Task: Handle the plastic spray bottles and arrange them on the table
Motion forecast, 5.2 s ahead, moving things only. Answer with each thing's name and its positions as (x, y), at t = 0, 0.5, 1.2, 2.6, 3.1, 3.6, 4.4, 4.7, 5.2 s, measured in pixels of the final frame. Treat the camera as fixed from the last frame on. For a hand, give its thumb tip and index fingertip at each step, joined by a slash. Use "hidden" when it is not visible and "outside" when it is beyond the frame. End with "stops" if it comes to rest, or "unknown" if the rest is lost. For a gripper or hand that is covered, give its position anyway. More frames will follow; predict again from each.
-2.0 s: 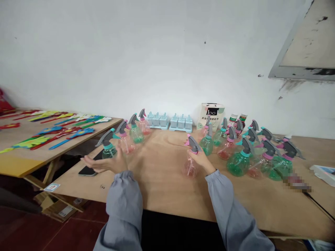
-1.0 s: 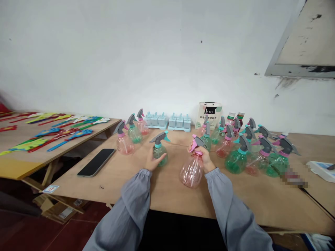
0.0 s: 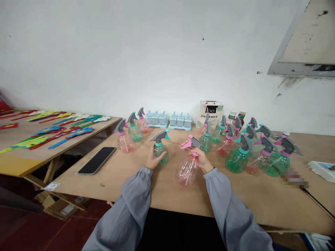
pink spray bottle: (187, 168) (187, 167) (215, 158) (214, 154) stops
green spray bottle: (160, 150) (160, 150) (160, 150) (180, 160) (179, 163) (182, 166) (184, 167) (184, 167) (181, 166)
pink spray bottle: (125, 140) (125, 140) (125, 140) (125, 140) (124, 138) (155, 145) (151, 145) stops
left hand: (165, 151)/(159, 143) (165, 151)/(159, 143) (165, 151)/(159, 142) (178, 162)/(172, 153) (132, 136)/(120, 133) (162, 148)/(153, 141) (158, 148)/(147, 141) stops
right hand: (190, 150)/(185, 145) (191, 147)/(188, 146) (214, 142)/(214, 142) (176, 150)/(179, 140) (176, 157)/(171, 139) (179, 148)/(174, 146) (185, 148)/(179, 146) (185, 148)/(178, 145) (184, 147)/(177, 144)

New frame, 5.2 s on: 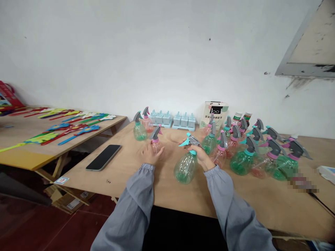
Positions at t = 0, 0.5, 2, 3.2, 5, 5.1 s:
green spray bottle: (186, 165) (187, 160) (194, 129) (193, 125) stops
pink spray bottle: (155, 144) (156, 144) (158, 145) (186, 153) hidden (185, 159)
green spray bottle: (139, 130) (139, 130) (139, 130) hidden (160, 150) (160, 151)
right hand: (189, 147)/(182, 144) (190, 144)/(188, 145) (187, 135)/(200, 134) (182, 141)/(184, 130) unknown

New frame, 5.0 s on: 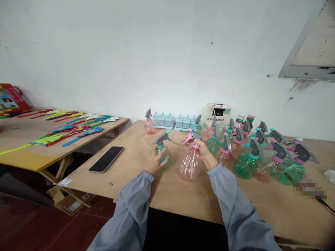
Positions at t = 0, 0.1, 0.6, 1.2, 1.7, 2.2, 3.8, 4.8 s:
pink spray bottle: hidden (188, 162) (188, 161) (195, 152) (196, 150) (195, 142) (197, 131) (197, 131)
green spray bottle: (163, 153) (163, 153) (162, 153) (162, 153) (162, 153) (162, 153) (188, 160) (192, 163)
pink spray bottle: (150, 125) (150, 125) (150, 125) (150, 125) (150, 125) (150, 125) (149, 124) (161, 152)
left hand: (167, 156)/(166, 147) (167, 156)/(166, 147) (166, 156)/(166, 147) (166, 156)/(166, 147) (166, 156)/(166, 147) (166, 156)/(166, 147) (155, 124)/(153, 120) (165, 154)/(165, 148)

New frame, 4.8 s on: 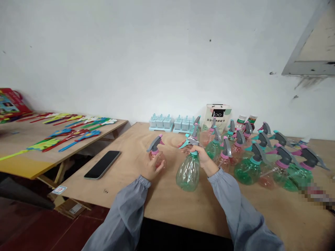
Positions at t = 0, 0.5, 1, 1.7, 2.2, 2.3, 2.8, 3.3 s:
green spray bottle: (188, 171) (188, 171) (189, 173) (186, 170) (198, 165) (197, 166) stops
pink spray bottle: (157, 157) (157, 156) (157, 157) (157, 157) (158, 160) (158, 160) (162, 165) (165, 172)
left hand: (162, 159)/(162, 152) (162, 160)/(161, 153) (162, 160)/(161, 153) (162, 160)/(161, 153) (163, 163)/(160, 154) (164, 164)/(158, 155) (162, 164)/(155, 154) (173, 155)/(173, 145)
right hand: (190, 150)/(182, 147) (192, 150)/(185, 147) (189, 152)/(182, 147) (189, 150)/(184, 148) (194, 151)/(199, 143) (192, 152)/(197, 144) (192, 165)/(197, 157) (192, 166)/(197, 157)

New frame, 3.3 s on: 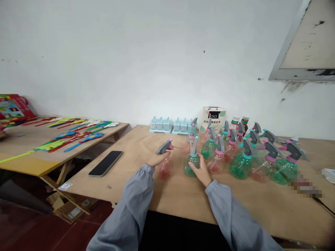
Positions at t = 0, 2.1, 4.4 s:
green spray bottle: (192, 162) (192, 162) (184, 163)
pink spray bottle: (165, 164) hidden (148, 130)
right hand: (189, 161)/(194, 154) (190, 161)/(194, 154) (179, 171)/(186, 157)

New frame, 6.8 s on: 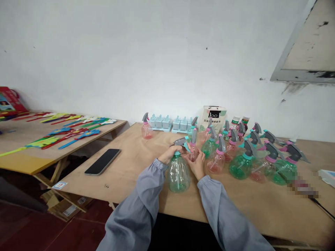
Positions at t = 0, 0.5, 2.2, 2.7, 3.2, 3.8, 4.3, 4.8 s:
pink spray bottle: (193, 150) (192, 152) (192, 154) (191, 154) (190, 154) (183, 159) (164, 169) (156, 175)
green spray bottle: (178, 172) (179, 170) hidden hidden (140, 136) stops
right hand: (185, 155)/(197, 148) (186, 158)/(197, 150) (185, 159)/(197, 150) (184, 160)/(196, 151) (184, 160)/(195, 151) (176, 169)/(185, 154) (187, 140)/(194, 136) (187, 138)/(196, 136)

